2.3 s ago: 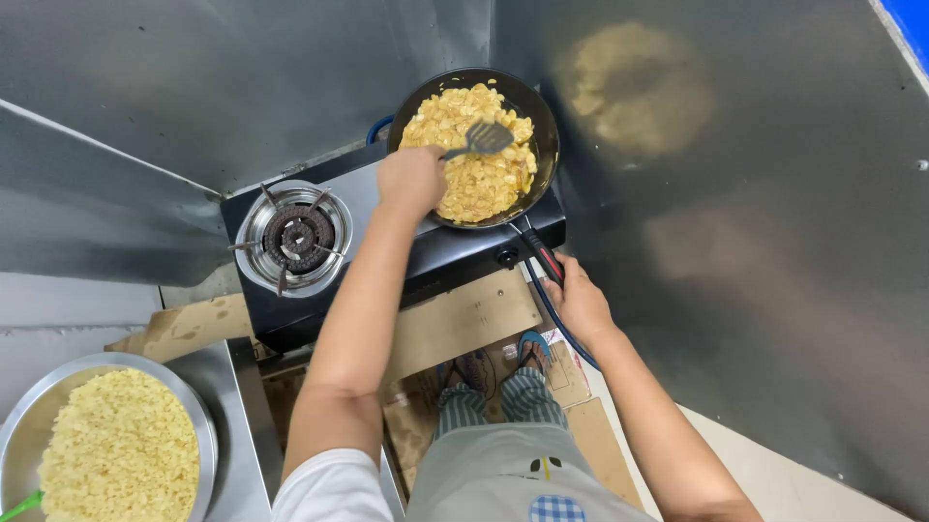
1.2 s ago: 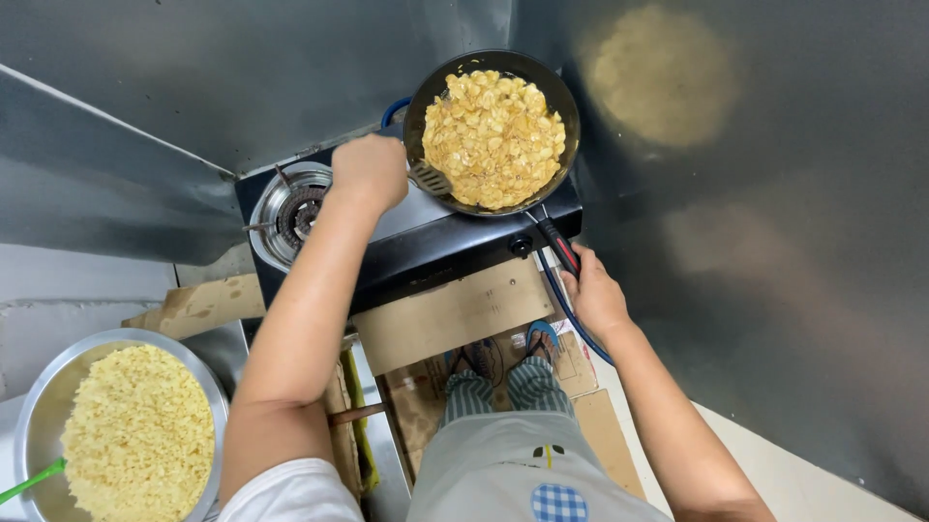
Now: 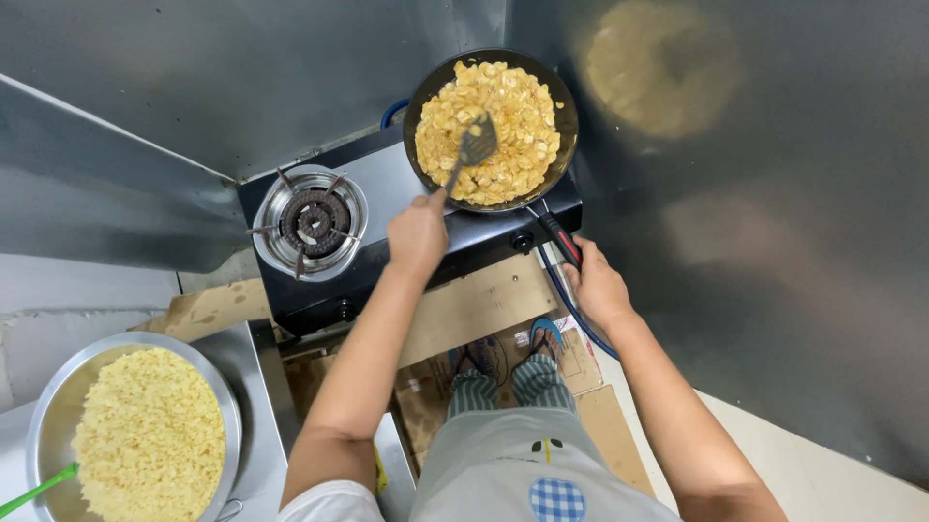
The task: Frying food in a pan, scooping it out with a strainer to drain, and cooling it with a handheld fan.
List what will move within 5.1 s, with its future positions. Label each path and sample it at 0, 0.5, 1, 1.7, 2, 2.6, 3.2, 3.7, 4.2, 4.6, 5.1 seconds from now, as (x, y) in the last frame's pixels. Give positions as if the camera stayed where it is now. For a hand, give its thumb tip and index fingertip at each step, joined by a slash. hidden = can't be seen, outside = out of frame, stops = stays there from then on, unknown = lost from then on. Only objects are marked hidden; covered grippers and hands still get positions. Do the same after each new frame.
black slotted spatula: (466, 157) (444, 101) (437, 150) (296, 372) outside outside outside outside outside outside hidden
flat mesh skimmer with steel wire handle: hidden hidden hidden outside outside outside outside outside outside (227, 199) (444, 85)
mesh strainer with black handle: hidden hidden hidden outside outside outside outside outside outside (354, 228) (593, 221)
left hand: (435, 216)/(442, 195) (406, 193)/(412, 169) (420, 228)/(426, 207) (328, 445)/(306, 434) outside outside outside outside outside (254, 494)/(275, 481) (397, 206)/(394, 177)
right hand: (564, 265)/(576, 240) (562, 265)/(573, 240) (564, 276)/(575, 244) (538, 298)/(534, 266) (405, 464)/(385, 452) outside outside outside outside (393, 376)/(381, 370) (626, 326)/(601, 329)

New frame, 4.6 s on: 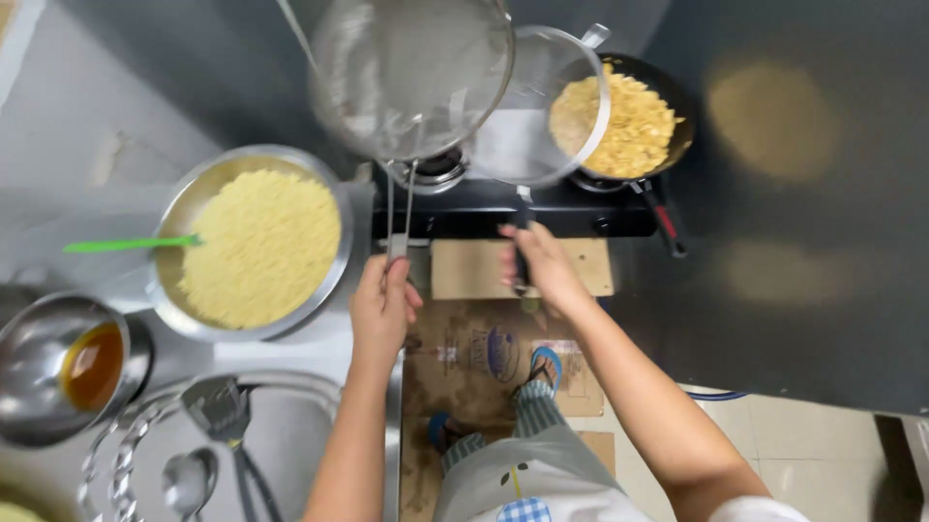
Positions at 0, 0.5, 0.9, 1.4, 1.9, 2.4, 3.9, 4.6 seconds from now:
flat mesh skimmer with steel wire handle: (411, 70) (588, 68) (597, 87) (561, 101) (600, 137) (581, 95) (635, 84) (558, 97)
mesh strainer with black handle: (531, 106) (713, 181) (717, 183) (709, 179) (710, 182) (694, 143) (657, 104) (687, 121)
left hand: (398, 262)/(407, 269) (543, 125)/(547, 104) (556, 105)/(558, 94) (535, 115)/(526, 110) (582, 167)/(585, 163) (559, 146)/(553, 135) (563, 133)/(583, 101) (528, 136)/(529, 112)
right hand: (522, 233)/(506, 230) (718, 274)/(690, 276) (714, 274)/(687, 275) (701, 268)/(675, 273) (703, 272)/(677, 275) (681, 224)/(667, 232) (663, 176)/(645, 177) (694, 193)/(678, 196)

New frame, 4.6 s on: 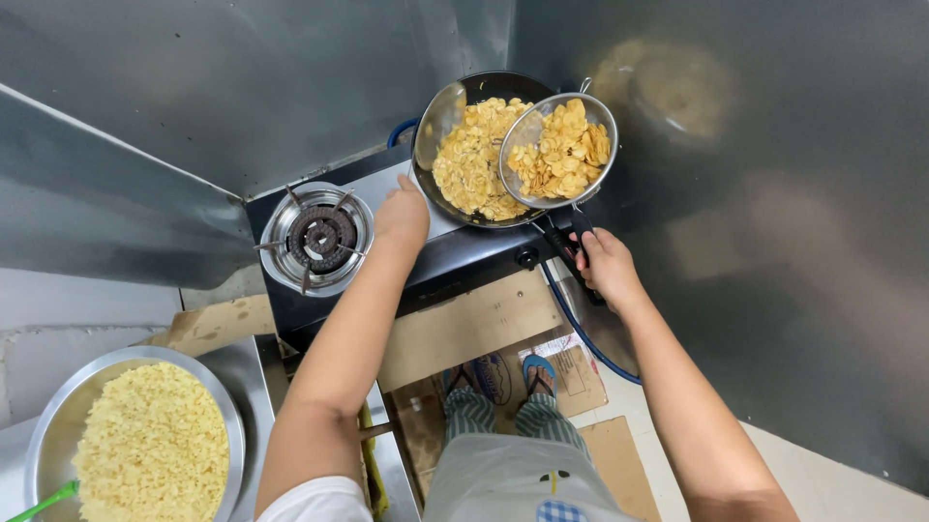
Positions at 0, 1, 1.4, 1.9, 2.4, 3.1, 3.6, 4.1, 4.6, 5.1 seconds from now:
flat mesh skimmer with steel wire handle: (440, 125) (458, 108) (495, 99) (438, 95) (498, 152) (473, 104) (525, 121) (439, 109) (510, 158) (454, 100)
mesh strainer with black handle: (557, 151) (551, 156) (513, 144) (538, 128) (567, 121) (544, 152) (523, 138) (549, 127) (577, 122) (562, 147)
left hand: (408, 205)/(400, 178) (425, 229)/(419, 204) (434, 253)/(437, 206) (397, 205)/(394, 166) (478, 225)/(480, 209) (430, 230)/(430, 199) (447, 264)/(455, 215) (399, 207)/(397, 174) (495, 228)/(495, 217) (436, 230)/(430, 201)
right hand: (587, 234)/(575, 234) (574, 228)/(562, 244) (541, 214)/(528, 218) (571, 208)/(557, 211) (605, 213)/(591, 211) (568, 225)/(556, 234) (544, 206)/(531, 211) (578, 207)/(564, 213) (616, 209)/(597, 215) (588, 223)/(573, 231)

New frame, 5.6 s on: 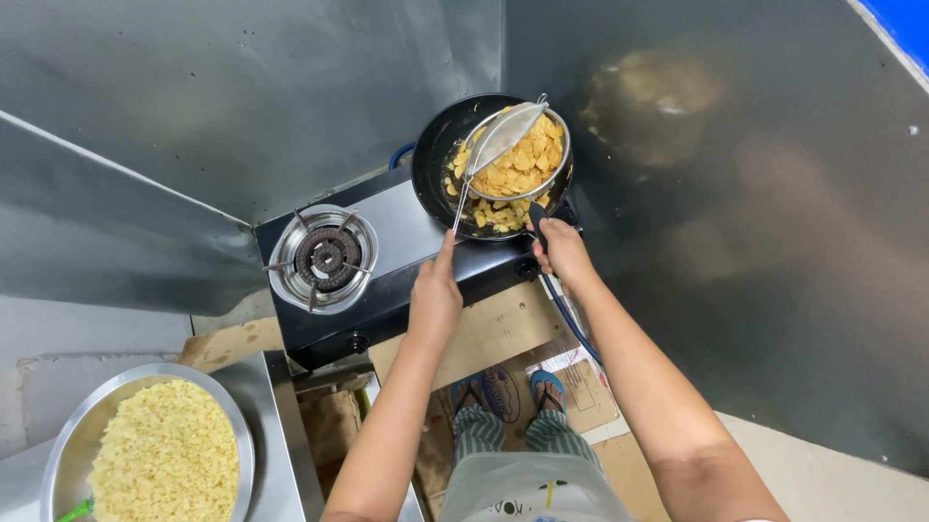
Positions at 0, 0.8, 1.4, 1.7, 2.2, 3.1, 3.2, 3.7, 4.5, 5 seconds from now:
flat mesh skimmer with steel wire handle: (505, 136) (446, 168) (511, 169) (469, 138) (509, 144) (440, 116) (432, 131) (503, 161) (436, 124) (487, 194)
mesh strainer with black handle: (517, 154) (556, 125) (563, 116) (562, 138) (515, 151) (535, 128) (543, 113) (555, 95) (556, 104) (562, 108)
left hand: (446, 275)/(450, 235) (418, 248)/(415, 226) (490, 235)/(492, 223) (448, 239)/(444, 215) (447, 279)/(455, 235) (412, 230)/(410, 192) (410, 231)/(406, 196) (478, 223)/(479, 204) (384, 198)/(387, 174) (417, 241)/(426, 230)
right hand: (543, 219)/(530, 226) (594, 200)/(580, 205) (614, 200)/(593, 206) (604, 214)/(586, 224) (548, 219)/(534, 226) (577, 198)/(561, 208) (586, 189)/(570, 200) (609, 181)/(589, 193) (609, 187)/(586, 200) (616, 193)/(594, 206)

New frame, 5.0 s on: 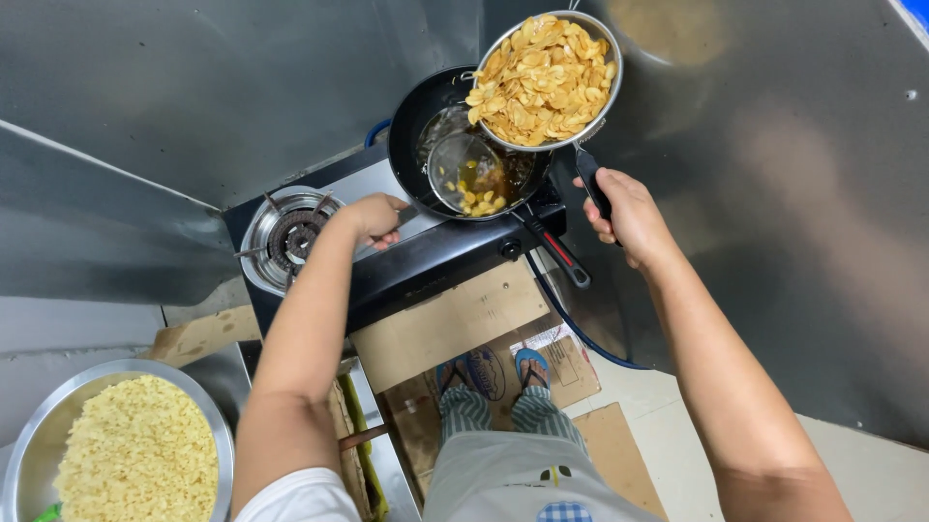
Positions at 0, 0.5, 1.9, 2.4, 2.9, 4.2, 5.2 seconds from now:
flat mesh skimmer with steel wire handle: (467, 173) (476, 152) (428, 83) (510, 118) (505, 91) (405, 85) (490, 59)
mesh strainer with black handle: (546, 80) (545, 85) (536, 118) (491, 122) (491, 125) (503, 110) (496, 100)
left hand: (397, 223)/(405, 211) (427, 233)/(426, 217) (423, 210)/(409, 178) (430, 260)/(443, 220) (431, 247)/(443, 209) (420, 255)/(406, 220) (435, 243)/(433, 198)
right hand: (600, 168)/(578, 182) (597, 172)/(576, 184) (584, 197)/(567, 208) (536, 201)/(519, 207) (534, 206)/(517, 210) (525, 196)/(509, 200) (525, 182)/(508, 188)

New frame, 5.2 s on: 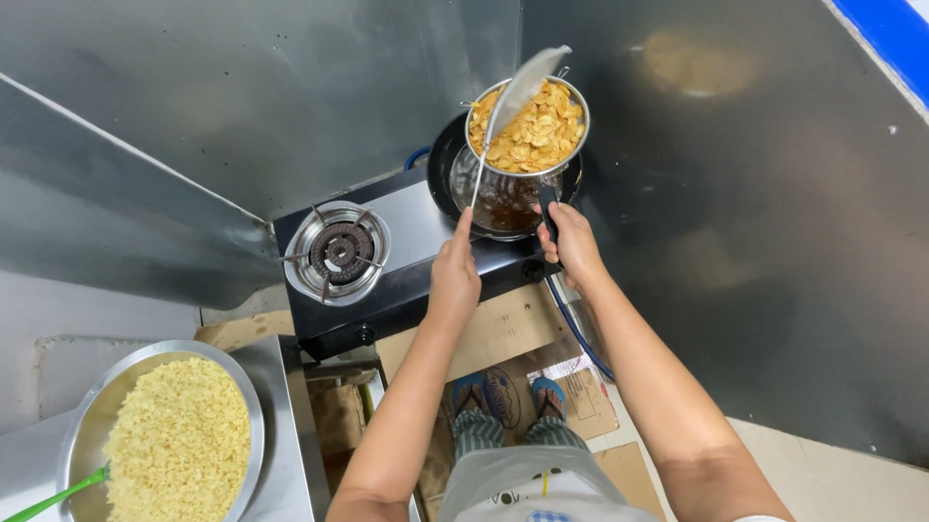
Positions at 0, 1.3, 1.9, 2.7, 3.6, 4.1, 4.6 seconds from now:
flat mesh skimmer with steel wire handle: (525, 90) (515, 57) (533, 113) (482, 64) outside outside outside
mesh strainer with black handle: (528, 126) (514, 126) (505, 130) (517, 136) hidden hidden hidden
left hand: (464, 252)/(465, 210) (447, 242)/(447, 199) (454, 237)/(474, 202) (464, 250)/(451, 207) outside outside outside
right hand: (551, 201)/(535, 207) (542, 204)/(527, 206) (547, 210)/(530, 211) (551, 212)/(534, 212) (531, 208)/(526, 209) unknown

